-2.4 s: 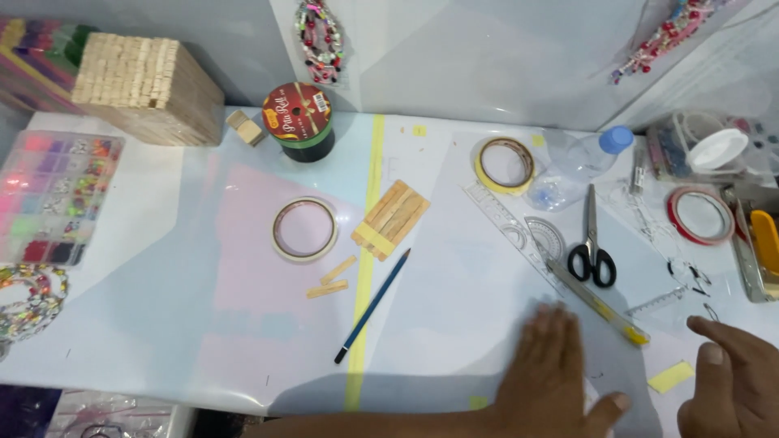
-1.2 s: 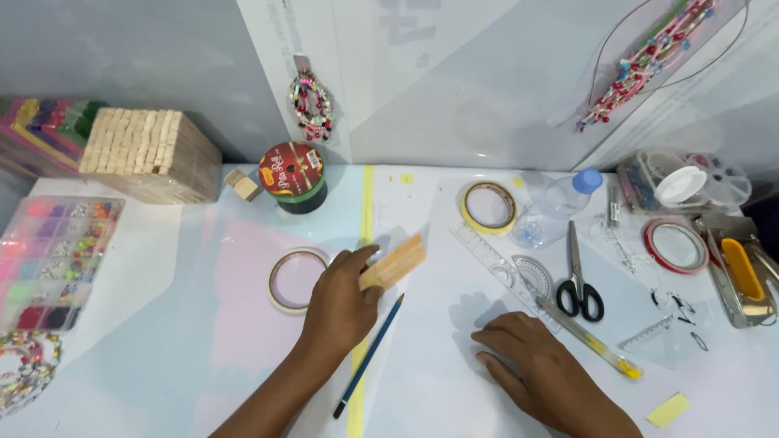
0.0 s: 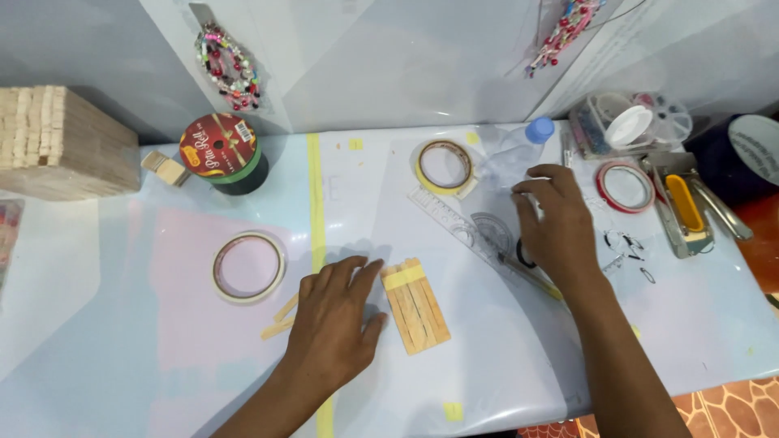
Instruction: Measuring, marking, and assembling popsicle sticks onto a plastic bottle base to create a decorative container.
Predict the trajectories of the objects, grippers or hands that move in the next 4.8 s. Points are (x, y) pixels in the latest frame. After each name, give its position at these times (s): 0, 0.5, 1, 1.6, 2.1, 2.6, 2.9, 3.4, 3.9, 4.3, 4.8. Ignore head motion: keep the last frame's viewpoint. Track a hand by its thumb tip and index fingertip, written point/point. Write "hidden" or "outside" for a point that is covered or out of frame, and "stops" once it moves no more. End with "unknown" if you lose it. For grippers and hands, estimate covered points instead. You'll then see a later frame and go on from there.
clear plastic bottle base: (500, 191) (444, 285) (456, 259) (498, 279) (508, 271) (437, 287) (436, 288) (430, 286) (427, 293) (426, 292) (442, 293)
left hand: (377, 315)/(379, 264) (429, 311)/(440, 233) (435, 300)/(441, 208) (387, 306)/(421, 275) (389, 297)/(393, 271) (388, 302)/(397, 279) (387, 305)/(398, 284) (390, 300)/(399, 279) (394, 318)/(399, 287) (391, 317)/(401, 284) (414, 289)/(431, 293)
right hand: (518, 197)/(516, 191) (465, 252)/(445, 236) (438, 291)/(456, 225) (481, 311)/(498, 257) (496, 301)/(511, 249) (432, 321)/(441, 254) (429, 321)/(438, 253) (451, 307)/(442, 256) (436, 313)/(421, 269) (436, 313)/(423, 268) (436, 317)/(429, 272)

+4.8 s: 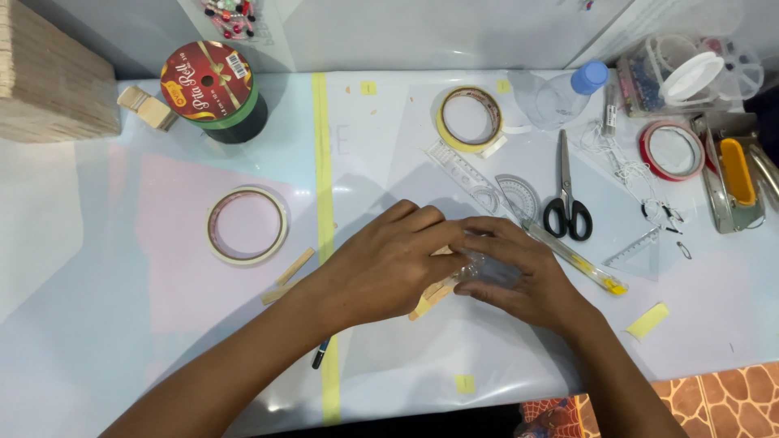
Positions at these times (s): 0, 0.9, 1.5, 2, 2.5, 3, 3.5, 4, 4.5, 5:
taped popsicle stick panel: (435, 290) (435, 290) (435, 290) (435, 290) (425, 277) (416, 271) (420, 273) stops
clear plastic bottle base: (469, 265) (461, 265) (453, 265) (446, 265) (436, 262) (430, 250) (429, 251) (426, 251) (426, 253) (430, 247)
blue pencil: (324, 347) (324, 347) (446, 337) (531, 330) (478, 266) (476, 249) (465, 258) (463, 256) (527, 242) (491, 254)
left hand: (437, 260)/(456, 265) (436, 254)/(421, 276) (424, 248)/(432, 275) (439, 255)/(462, 170) (430, 313)/(405, 251) (412, 319)/(414, 310) (419, 311)/(426, 291) (380, 308)/(403, 294) (398, 245)/(442, 249) (413, 281)/(445, 208)
right hand: (458, 290)/(454, 241) (495, 308)/(484, 288) (337, 314)/(320, 284) (512, 324)/(522, 315) (442, 285)/(458, 218) (440, 278)/(441, 206) (436, 284)/(433, 217) (438, 283)/(434, 217) (477, 246)/(476, 207) (460, 269)/(449, 222)

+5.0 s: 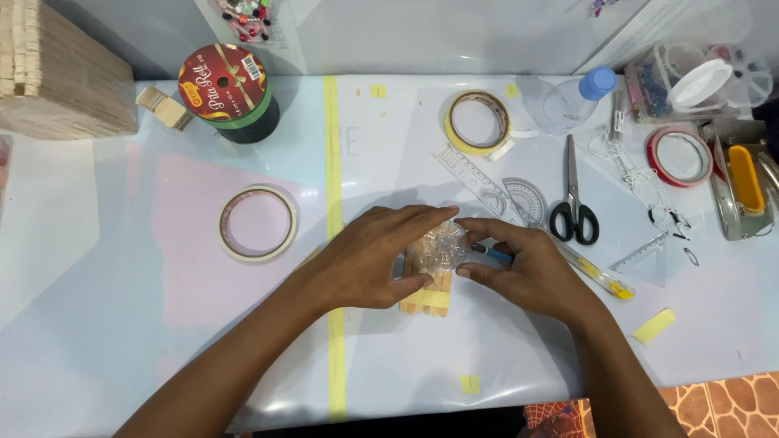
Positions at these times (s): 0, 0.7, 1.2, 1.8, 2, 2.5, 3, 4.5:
blue pencil: (499, 254) (567, 231) (653, 301) (444, 343) (442, 343) (447, 344) (457, 346) (515, 319)
left hand: (421, 280)/(454, 208) (433, 265)/(452, 247) (438, 256)/(450, 250) (434, 251)/(446, 251) (438, 252)/(445, 251) stops
right hand: (467, 269)/(457, 222) (521, 232)/(513, 205) (680, 269)/(573, 265) (419, 312)/(419, 300) (420, 309)/(420, 297) (421, 310)/(423, 298) (430, 316)/(433, 302) (478, 300)/(475, 293)

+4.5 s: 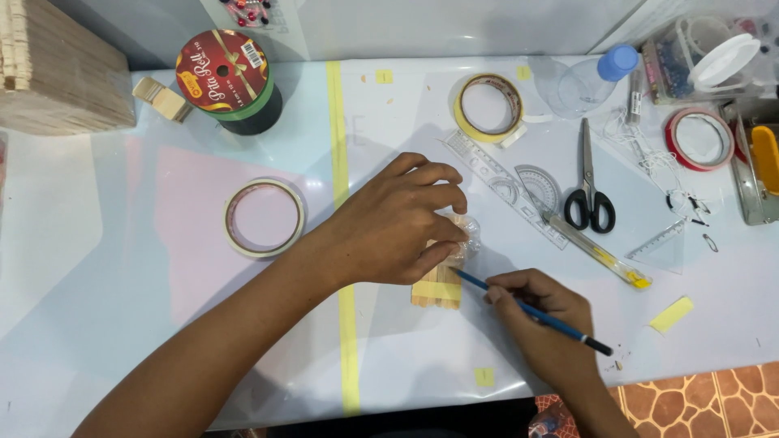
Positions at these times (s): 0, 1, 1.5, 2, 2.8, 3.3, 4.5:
clear plastic bottle base: (456, 237) (458, 238) (459, 238) (459, 238) (460, 237) (461, 238) (465, 208)
blue pencil: (531, 311) (541, 280) (545, 261) (553, 254) (522, 153) (473, 145) (485, 148)
left hand: (455, 244)/(454, 248) (457, 242)/(455, 245) (458, 244)/(460, 244) (457, 243)/(460, 245) (453, 238)/(449, 247) (460, 237)/(444, 246) (464, 226)/(470, 214)
right hand: (492, 292)/(488, 285) (501, 271)/(494, 272) (504, 256)/(499, 260) (510, 245)/(506, 251) (490, 159)/(478, 174) (445, 167)/(453, 194) (462, 158)/(450, 167)

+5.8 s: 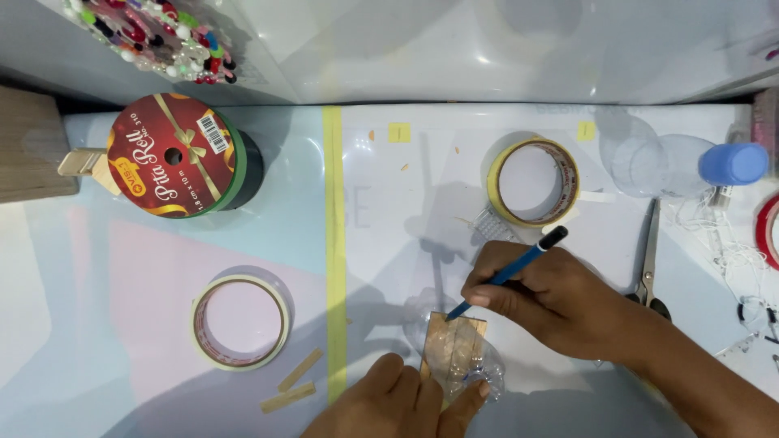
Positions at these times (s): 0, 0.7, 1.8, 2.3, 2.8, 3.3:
clear plastic bottle base: (465, 361) (466, 363) (467, 366) (467, 364) (472, 367) (480, 368)
blue pencil: (505, 274) (526, 292) (500, 313) (492, 297) (580, 326) (597, 356)
left hand: (455, 393)/(479, 378) (443, 393)/(477, 380) (446, 396)/(478, 379) (448, 400)/(476, 380) (444, 402)/(483, 382) outside/(484, 380)
right hand: (476, 296)/(467, 302) (495, 309)/(473, 309) (468, 331)/(456, 333) (464, 320)/(448, 322) (544, 335)/(523, 331) (554, 365)/(537, 345)

